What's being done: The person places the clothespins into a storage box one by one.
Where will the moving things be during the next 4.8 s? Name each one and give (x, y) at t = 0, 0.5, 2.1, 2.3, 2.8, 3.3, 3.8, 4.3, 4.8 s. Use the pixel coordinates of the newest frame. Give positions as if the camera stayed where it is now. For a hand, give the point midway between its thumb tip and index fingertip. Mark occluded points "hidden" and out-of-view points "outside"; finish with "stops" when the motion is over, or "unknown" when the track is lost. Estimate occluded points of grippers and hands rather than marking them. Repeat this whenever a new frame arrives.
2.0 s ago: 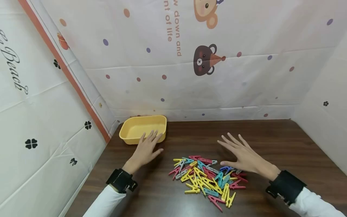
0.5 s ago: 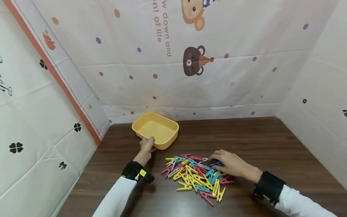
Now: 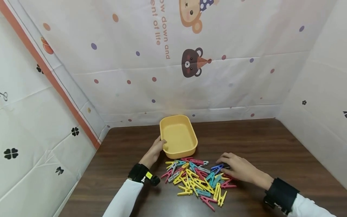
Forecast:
yellow storage box: (178, 137) (186, 135) stops
gray clothespin: hidden (229, 167) (190, 115) (190, 117) (189, 122) (189, 127) stops
left hand: (166, 139) (173, 136) stops
right hand: (221, 169) (230, 171) (190, 118) (190, 123) (190, 124) (191, 129) (210, 104) (203, 113) (212, 192)

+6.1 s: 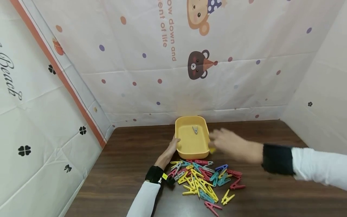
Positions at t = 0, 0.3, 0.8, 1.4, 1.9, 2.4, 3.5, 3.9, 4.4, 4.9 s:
yellow clothespin: (212, 149) (198, 107) (195, 120) (192, 132) stops
yellow clothespin: (227, 198) (227, 198) (227, 198) (227, 198) (227, 198) (226, 199) hidden (187, 130) stops
right hand: (216, 148) (200, 110) unknown

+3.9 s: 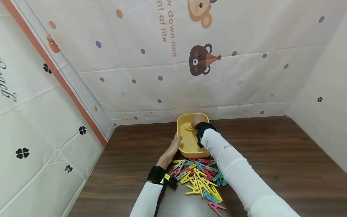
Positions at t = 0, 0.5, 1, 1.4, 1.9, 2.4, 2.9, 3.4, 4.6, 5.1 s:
yellow clothespin: (217, 195) (217, 195) hidden hidden hidden (216, 183) (213, 150) (193, 119) (195, 125) (195, 125)
red clothespin: (216, 208) (216, 208) (216, 208) (215, 210) (234, 216) (238, 216) (238, 216) (238, 216) (236, 216) (231, 214)
right hand: (196, 126) (197, 118) outside (220, 212) (221, 206) (221, 195) (212, 154) (195, 121) outside outside

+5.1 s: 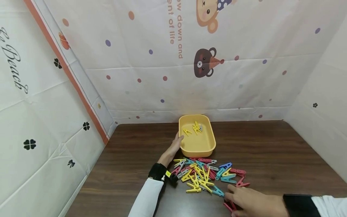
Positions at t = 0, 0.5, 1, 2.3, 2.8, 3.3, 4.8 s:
red clothespin: (230, 207) (216, 145) (189, 113) (193, 125) stops
red clothespin: (242, 183) (242, 183) (242, 183) (236, 182) (212, 140) (194, 107) (192, 132)
right hand: (230, 211) (218, 151) (193, 116) (240, 187) unknown

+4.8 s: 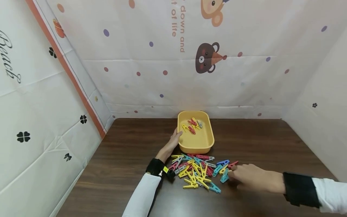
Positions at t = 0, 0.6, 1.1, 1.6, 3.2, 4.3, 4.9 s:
teal clothespin: (225, 177) (222, 178) (219, 177) hidden (192, 125) stops
red clothespin: (233, 165) hidden hidden hidden (233, 165) (234, 164) (222, 130)

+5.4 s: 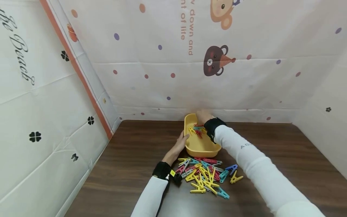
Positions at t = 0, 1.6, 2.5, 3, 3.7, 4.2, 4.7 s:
yellow clothespin: (235, 178) hidden hidden (200, 124) stops
blue clothespin: (232, 169) (232, 169) (232, 169) (232, 169) (236, 176) (224, 144) (214, 116)

